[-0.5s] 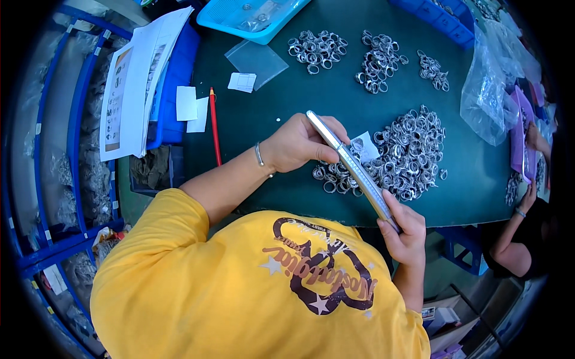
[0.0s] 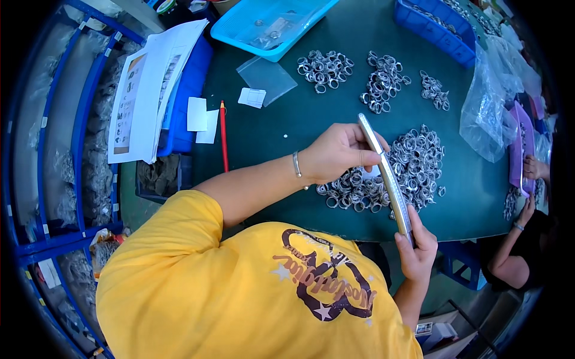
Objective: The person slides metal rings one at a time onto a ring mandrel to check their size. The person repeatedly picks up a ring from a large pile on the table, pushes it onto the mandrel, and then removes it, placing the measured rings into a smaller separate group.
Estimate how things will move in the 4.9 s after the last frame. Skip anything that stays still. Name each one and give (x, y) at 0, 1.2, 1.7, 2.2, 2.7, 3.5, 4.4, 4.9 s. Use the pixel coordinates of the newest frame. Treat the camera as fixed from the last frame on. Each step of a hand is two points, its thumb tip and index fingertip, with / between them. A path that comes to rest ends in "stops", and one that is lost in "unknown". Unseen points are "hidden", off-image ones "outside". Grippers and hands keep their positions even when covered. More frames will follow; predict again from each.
tapered steel ring mandrel: (390, 179) (394, 186) (366, 189) (393, 185) (403, 181) (399, 180) (371, 194) (355, 186)
silver metal ring: hidden (344, 131) (353, 167) (324, 86) hidden hidden hidden hidden
silver metal ring: hidden hidden hidden hidden hidden (335, 152) (339, 136) (347, 172)
left hand: (377, 159)/(385, 148) (341, 131)/(348, 124) (349, 177)/(357, 161) (330, 96)/(326, 79) (355, 140)/(353, 131) (337, 145)/(333, 139) (332, 136)/(342, 131) (343, 187)/(353, 169)
right hand: (398, 237)/(411, 206) (401, 244)/(410, 214) (387, 240)/(394, 210) (400, 243)/(410, 214) (404, 239)/(416, 212) (402, 237)/(413, 209) (389, 243)/(395, 215) (383, 236)/(385, 207)

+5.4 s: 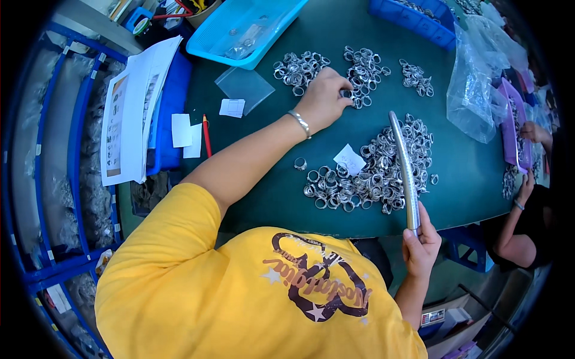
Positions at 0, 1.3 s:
tapered steel ring mandrel: (406, 171) (341, 176)
silver metal ring: (300, 163) (336, 169)
left hand: (347, 100)/(349, 88) (326, 175)/(335, 150)
right hand: (406, 231)/(416, 203) (368, 228)/(372, 197)

